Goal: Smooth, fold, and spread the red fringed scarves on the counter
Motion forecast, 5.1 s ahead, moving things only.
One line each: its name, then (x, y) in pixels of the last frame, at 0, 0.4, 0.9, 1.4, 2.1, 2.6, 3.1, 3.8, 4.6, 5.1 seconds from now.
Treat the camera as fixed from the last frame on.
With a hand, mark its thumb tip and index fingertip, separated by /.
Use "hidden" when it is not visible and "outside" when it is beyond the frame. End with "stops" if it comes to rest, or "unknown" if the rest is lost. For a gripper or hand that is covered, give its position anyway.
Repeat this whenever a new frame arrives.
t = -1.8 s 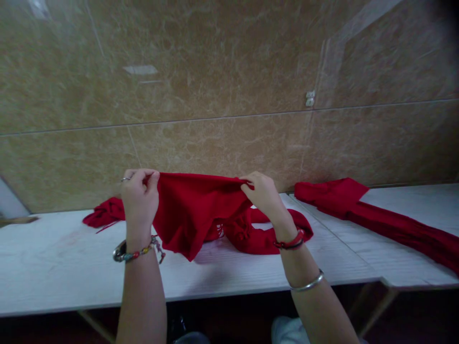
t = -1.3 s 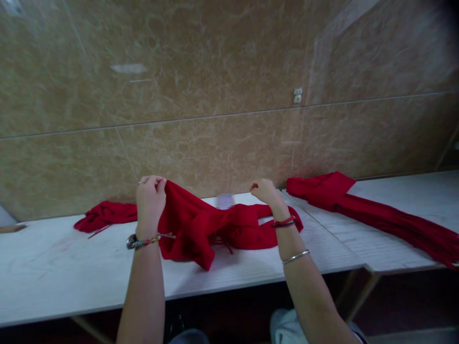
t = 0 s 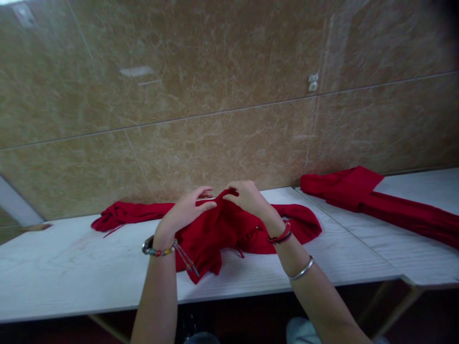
red fringed scarf: (219, 229) (221, 228) (207, 219) (207, 236) (213, 215) (230, 223) (225, 226) (205, 206) (222, 222) (221, 222)
left hand: (211, 201)/(212, 193) (219, 202)/(220, 201) (160, 180)/(159, 178) (194, 189)/(195, 189) (169, 186)/(173, 185) (226, 193)/(227, 191) (210, 183)/(210, 192) (156, 179)/(159, 184) (224, 186)/(227, 189) (220, 182)/(222, 186)
right hand: (225, 196)/(224, 196) (225, 197)/(223, 197) (234, 201)/(232, 203) (209, 217)/(204, 208) (241, 173)/(237, 172) (235, 183)/(232, 185) (235, 211)/(235, 214) (277, 174)/(271, 174) (243, 192)/(241, 192) (251, 202)/(249, 207)

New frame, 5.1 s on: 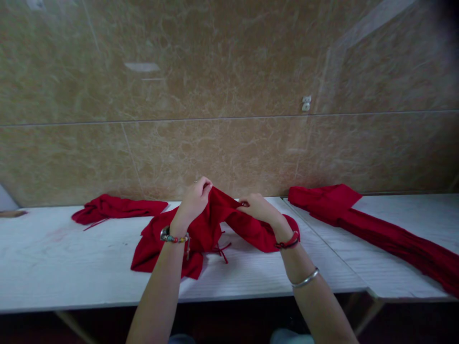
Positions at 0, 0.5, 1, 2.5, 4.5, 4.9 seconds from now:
red fringed scarf: (208, 225) (190, 229) (223, 224) (206, 225) (200, 229) (208, 235)
right hand: (239, 208)/(237, 212) (254, 205)/(253, 207) (245, 190)/(240, 191) unknown

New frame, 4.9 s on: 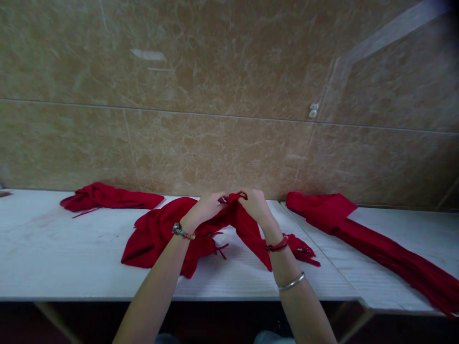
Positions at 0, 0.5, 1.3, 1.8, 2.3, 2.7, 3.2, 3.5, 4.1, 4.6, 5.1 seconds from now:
red fringed scarf: (204, 232) (196, 219) (201, 241) (199, 221) (199, 230) (197, 231) (198, 225) (203, 231) (203, 226) (207, 226) (212, 230)
left hand: (225, 205)/(228, 200) (194, 175)/(197, 181) (226, 205)/(230, 202) (192, 175)/(195, 179) (222, 191)/(223, 194) (217, 187)/(217, 191) (209, 185)/(210, 188) (213, 186)/(213, 190) (205, 185)/(208, 190) (206, 189)/(208, 194) (223, 193)/(226, 196)
right hand: (241, 197)/(234, 196) (252, 199)/(247, 199) (243, 201)/(237, 202) (257, 198)/(253, 200) (222, 206)/(217, 199) (227, 198)/(223, 189) (249, 187)/(240, 188) (235, 198)/(233, 185) (243, 195)/(238, 197) (264, 186)/(260, 187) (227, 205)/(225, 195)

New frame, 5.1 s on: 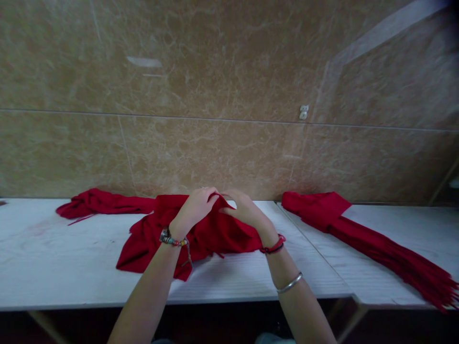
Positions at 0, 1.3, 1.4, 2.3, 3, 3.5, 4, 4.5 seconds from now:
red fringed scarf: (208, 232) (208, 228) (208, 228) (211, 235) (215, 223) (216, 233) (222, 226) (216, 216)
left hand: (217, 195)/(221, 199) (216, 201)/(219, 204) (217, 202)/(221, 205) (216, 199)/(218, 203) (214, 196)/(215, 201) (221, 201)/(222, 205) (217, 198)/(220, 202) (209, 194)/(211, 199)
right hand: (222, 207)/(220, 197) (221, 206)/(216, 203) (221, 207)/(216, 203) (223, 206)/(218, 197) (244, 189)/(242, 189) (228, 203)/(222, 204) (240, 202)/(236, 198) (250, 194)/(245, 194)

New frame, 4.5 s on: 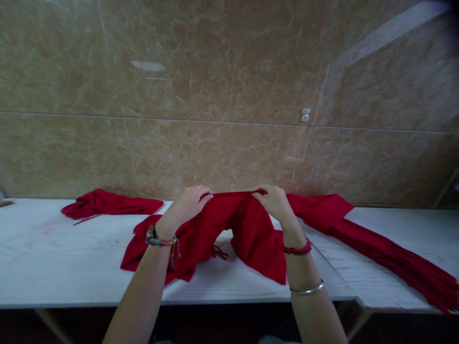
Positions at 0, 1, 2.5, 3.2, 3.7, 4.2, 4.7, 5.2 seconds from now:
red fringed scarf: (219, 217) (217, 231) (222, 229) (219, 232) (218, 227) (216, 227) (219, 227) (220, 235)
left hand: (213, 196)/(215, 200) (221, 200)/(223, 202) (218, 202)/(223, 202) (220, 201)/(223, 205) (211, 205)/(217, 208) (201, 201)/(204, 204) (209, 204)/(208, 204) (213, 202)/(216, 204)
right hand: (252, 195)/(248, 196) (235, 205)/(230, 193) (255, 192)/(253, 194) (232, 208)/(228, 208) (238, 208)/(233, 198) (249, 203)/(244, 200) (238, 200)/(232, 200) (223, 208)/(217, 204)

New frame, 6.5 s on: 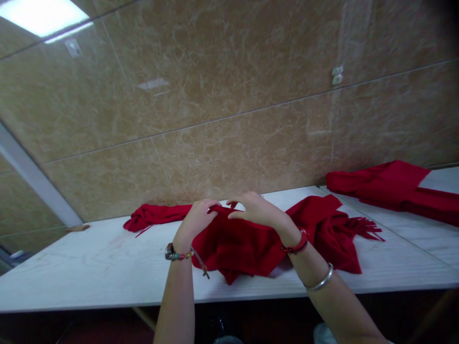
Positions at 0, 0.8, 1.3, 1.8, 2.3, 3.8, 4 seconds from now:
red fringed scarf: (255, 244) (259, 234) (263, 240) (270, 239) (268, 234) (269, 228) (266, 232)
left hand: (214, 211)/(222, 210) (215, 209)/(215, 208) (225, 209)/(225, 208) (227, 207)/(228, 203) (223, 213)/(225, 210) (223, 186)/(229, 184) (230, 198)/(233, 196)
right hand: (231, 213)/(225, 206) (257, 195)/(247, 194) (245, 197)/(238, 200) (240, 209)/(232, 194) (258, 194)/(252, 195) (265, 182)/(257, 183) (264, 185)/(259, 187)

